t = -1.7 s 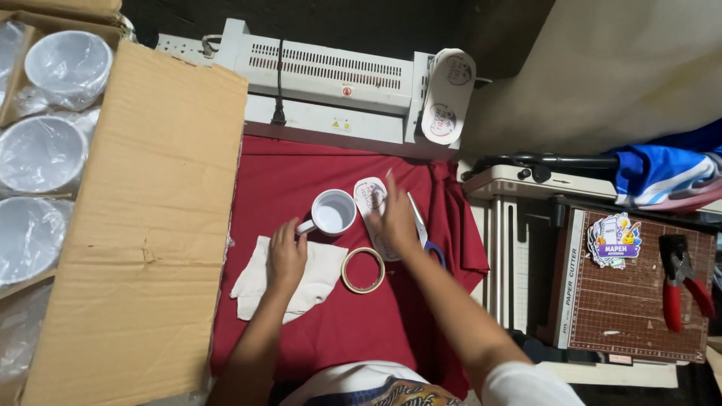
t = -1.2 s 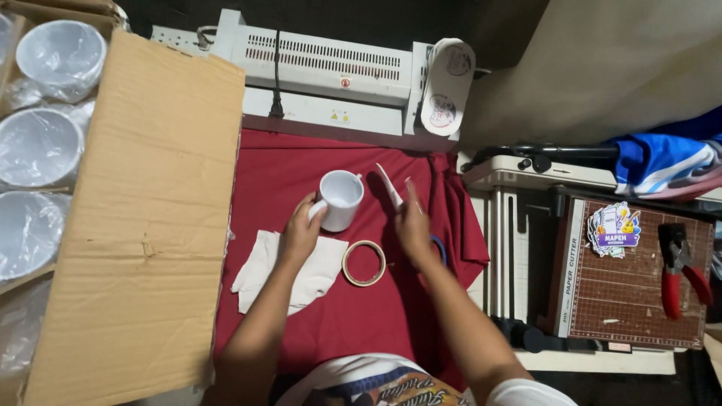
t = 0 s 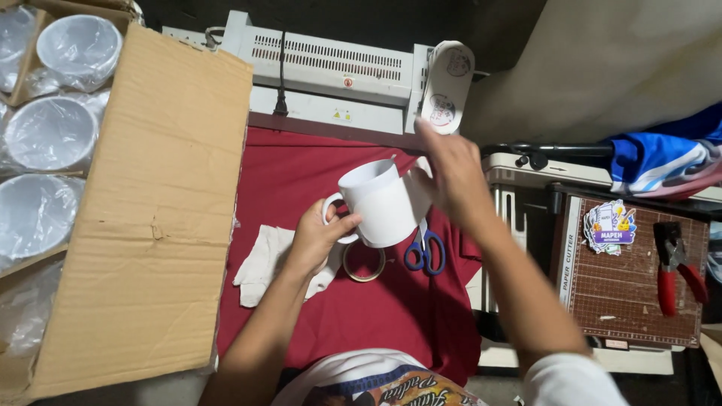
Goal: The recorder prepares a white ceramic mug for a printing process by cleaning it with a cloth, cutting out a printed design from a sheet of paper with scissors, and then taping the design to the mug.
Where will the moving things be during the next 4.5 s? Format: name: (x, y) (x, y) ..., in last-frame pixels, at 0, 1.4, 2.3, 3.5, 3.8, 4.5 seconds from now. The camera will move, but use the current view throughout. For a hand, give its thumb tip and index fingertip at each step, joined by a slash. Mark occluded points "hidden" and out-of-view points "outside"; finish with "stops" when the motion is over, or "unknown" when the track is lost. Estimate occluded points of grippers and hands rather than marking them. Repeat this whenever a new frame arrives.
white ceramic mug: (376, 203) (397, 209) (381, 214) (385, 204) (384, 201) (378, 201)
printed paper design cutout: (395, 209) (398, 220) (386, 225) (384, 215) (381, 211) (375, 211)
left hand: (356, 218)/(330, 218) (375, 217)/(359, 189) (358, 227)/(359, 206) (372, 224)/(371, 194) (365, 220)/(361, 189) (355, 220)/(356, 188)
right hand: (419, 183)/(408, 133) (411, 220)/(435, 171) (383, 233)/(425, 170) (385, 221)/(419, 166) (383, 222)/(421, 171) (379, 221)/(420, 175)

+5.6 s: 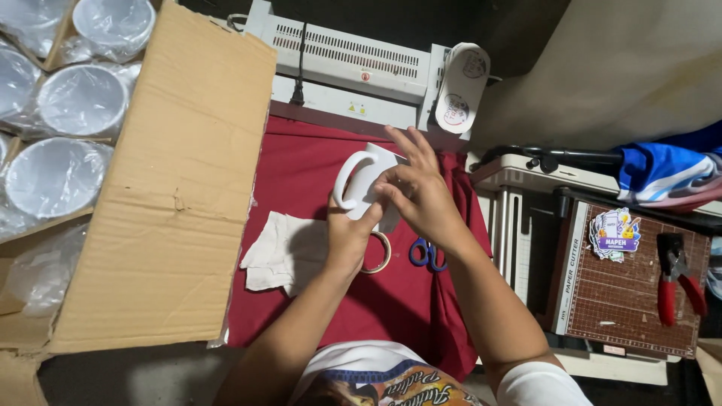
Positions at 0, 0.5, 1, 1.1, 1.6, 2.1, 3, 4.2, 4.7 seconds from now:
white ceramic mug: (370, 183) (366, 182) (363, 185) (363, 184) (365, 188) (383, 198) (367, 221) (395, 221) (344, 209)
printed paper design cutout: (384, 192) (380, 191) (380, 193) (380, 193) (382, 200) (383, 207) (367, 236) (382, 218) (345, 218)
left hand: (380, 204)/(357, 180) (378, 203)/(356, 177) (378, 203)/(364, 178) (378, 207)/(360, 178) (380, 211)/(360, 179) (358, 211)/(371, 193) (328, 209)/(388, 206) (394, 270)/(361, 215) (319, 213)/(365, 192)
right hand: (377, 193)/(380, 187) (376, 192)/(377, 187) (372, 197)/(376, 187) (377, 197)/(377, 187) (380, 199)/(377, 171) (434, 169)/(428, 159) (401, 210)/(397, 204) (438, 185)/(430, 184) (461, 165)/(455, 129)

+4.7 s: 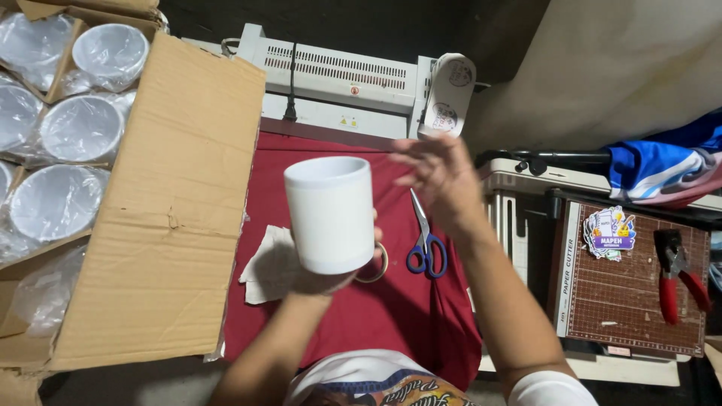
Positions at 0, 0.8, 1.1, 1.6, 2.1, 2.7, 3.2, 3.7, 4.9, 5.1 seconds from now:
white ceramic mug: (331, 214) (380, 251) (380, 256) (379, 206) (365, 187) (362, 190) (354, 186) (352, 184) (358, 181) (358, 180)
printed paper design cutout: (332, 223) (377, 263) (377, 272) (377, 215) (363, 191) (360, 193) (353, 191) (351, 192) (358, 190) (358, 188)
left hand: (306, 219)/(351, 197) (361, 238)/(415, 247) (368, 245)/(425, 258) (335, 206)/(361, 205) (365, 198)/(360, 179) (363, 203)/(359, 180) (363, 205)/(352, 177) (363, 208)/(348, 175) (371, 207)/(350, 173) (372, 206)/(348, 171)
right hand: (436, 165)/(431, 131) (435, 250)/(368, 139) (435, 256)/(347, 161) (415, 213)/(376, 141) (375, 180)/(367, 113) (386, 182)/(384, 184) (375, 186)/(382, 185) (374, 186)/(385, 183) (381, 186)/(391, 181) (384, 186)/(394, 180)

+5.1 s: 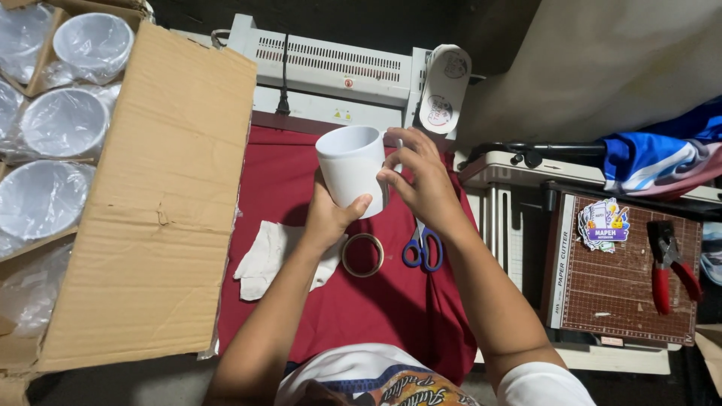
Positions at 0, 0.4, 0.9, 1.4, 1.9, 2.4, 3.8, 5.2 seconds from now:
white ceramic mug: (353, 171) (354, 171) (360, 174) (368, 180) (367, 167) (390, 185) (395, 164) (395, 164)
printed paper design cutout: (353, 180) (354, 180) (361, 184) (367, 189) (365, 183) (378, 193) (388, 178) (388, 178)
roll of tape: (362, 255) (362, 255) (362, 255) (362, 255) (362, 255) (362, 255) (380, 244) (640, 242)
blue-handled scissors: (422, 242) (422, 242) (422, 242) (422, 242) (422, 242) (422, 242) (448, 204) outside
left hand: (368, 198)/(343, 163) (369, 199)/(342, 160) (372, 204)/(347, 161) (376, 207)/(356, 168) (387, 198)/(342, 161) (392, 224)/(371, 189) (365, 230)/(361, 229) (570, 234)/(561, 221)
right hand: (380, 177)/(390, 171) (381, 178)/(392, 172) (387, 180)/(400, 170) (399, 171)/(401, 173) (413, 170)/(403, 170) (415, 183)/(412, 172) (416, 227)/(427, 206) (615, 260)/(635, 247)

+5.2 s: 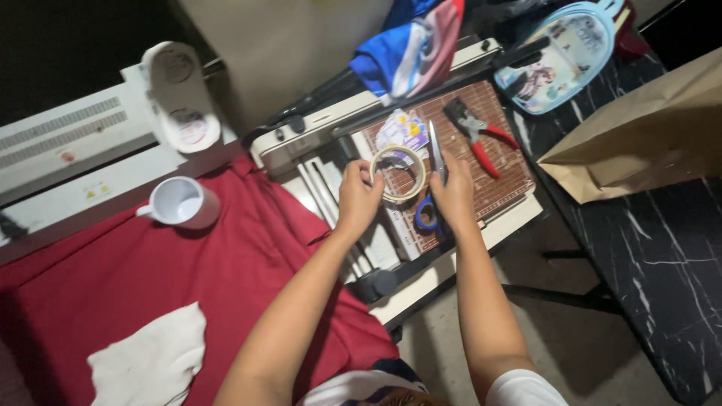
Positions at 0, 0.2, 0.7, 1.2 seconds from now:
roll of tape: (397, 174) (406, 172) (415, 168) (417, 168)
blue-handled scissors: (433, 180) (451, 170) (462, 160) (458, 142)
left hand: (380, 175)/(369, 166) (388, 170)/(378, 162) (397, 178)/(385, 166) (410, 189)/(399, 185)

